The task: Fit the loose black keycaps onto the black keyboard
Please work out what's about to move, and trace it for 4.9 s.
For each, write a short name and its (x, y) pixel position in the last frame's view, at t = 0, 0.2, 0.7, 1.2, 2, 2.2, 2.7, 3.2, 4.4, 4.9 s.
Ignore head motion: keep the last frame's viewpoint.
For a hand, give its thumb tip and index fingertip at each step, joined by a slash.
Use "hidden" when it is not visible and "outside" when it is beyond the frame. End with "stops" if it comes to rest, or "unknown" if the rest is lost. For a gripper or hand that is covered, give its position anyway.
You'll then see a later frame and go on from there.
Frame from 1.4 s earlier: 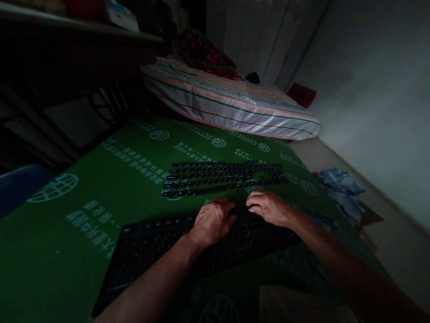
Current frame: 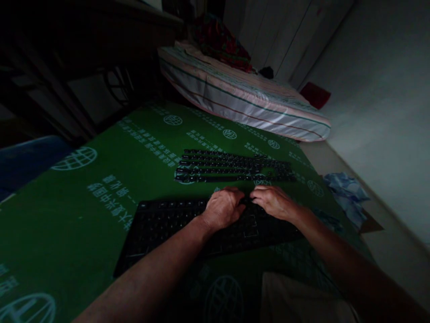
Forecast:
left hand: (243, 207)/(243, 201) (243, 206)/(243, 201) (241, 201)/(247, 199) (241, 188)/(242, 185) (243, 192)/(244, 189) (244, 194)/(245, 193) (242, 194)/(243, 194) stops
right hand: (253, 201)/(251, 203) (253, 200)/(250, 203) (254, 200)/(250, 202) (255, 200)/(251, 201) (254, 202)/(253, 204) (253, 202)/(252, 204) (252, 206)/(247, 199) stops

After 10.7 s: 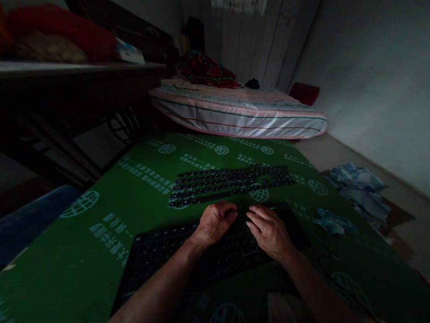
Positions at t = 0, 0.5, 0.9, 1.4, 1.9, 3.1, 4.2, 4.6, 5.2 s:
right hand: (250, 222)/(244, 215) (250, 222)/(244, 214) (250, 222)/(245, 214) (250, 222)/(244, 214) (250, 222)/(244, 214) (250, 222)/(244, 215) (251, 165)/(248, 165) stops

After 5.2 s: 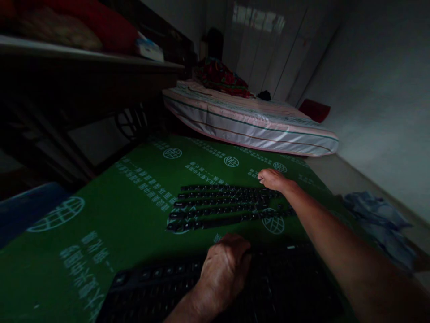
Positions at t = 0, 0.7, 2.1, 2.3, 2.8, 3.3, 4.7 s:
black keycap: (259, 179) (290, 311) outside outside outside outside outside
left hand: (245, 256)/(251, 256) (249, 252)/(250, 256) outside outside/(142, 322) outside/(132, 322) outside/(115, 300) outside/(126, 295)
right hand: (262, 182)/(260, 183) (297, 316)/outside outside outside outside outside outside

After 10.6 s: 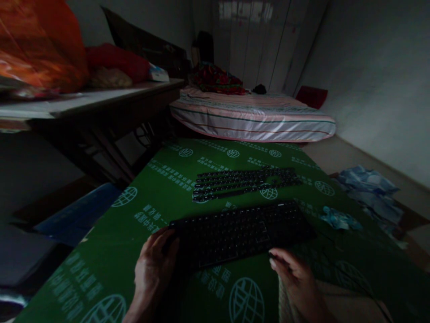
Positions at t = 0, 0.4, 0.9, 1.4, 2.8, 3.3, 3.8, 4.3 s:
black keycap: (271, 256) (271, 256) (271, 256) (271, 255) (247, 277) (216, 280) (209, 279) (207, 280)
left hand: (176, 239)/(175, 232) (175, 239)/(175, 233) (177, 239)/(175, 232) (176, 239)/(175, 232) (173, 242)/(174, 235) (211, 274)/(214, 271) (213, 285)/(215, 288) (210, 285)/(213, 287)
right hand: (271, 261)/(267, 254) (272, 261)/(267, 254) (272, 261)/(268, 254) (272, 261)/(268, 253) (249, 282)/(241, 276) (223, 285)/(215, 289) (216, 284)/(208, 290) (214, 287)/(205, 286)

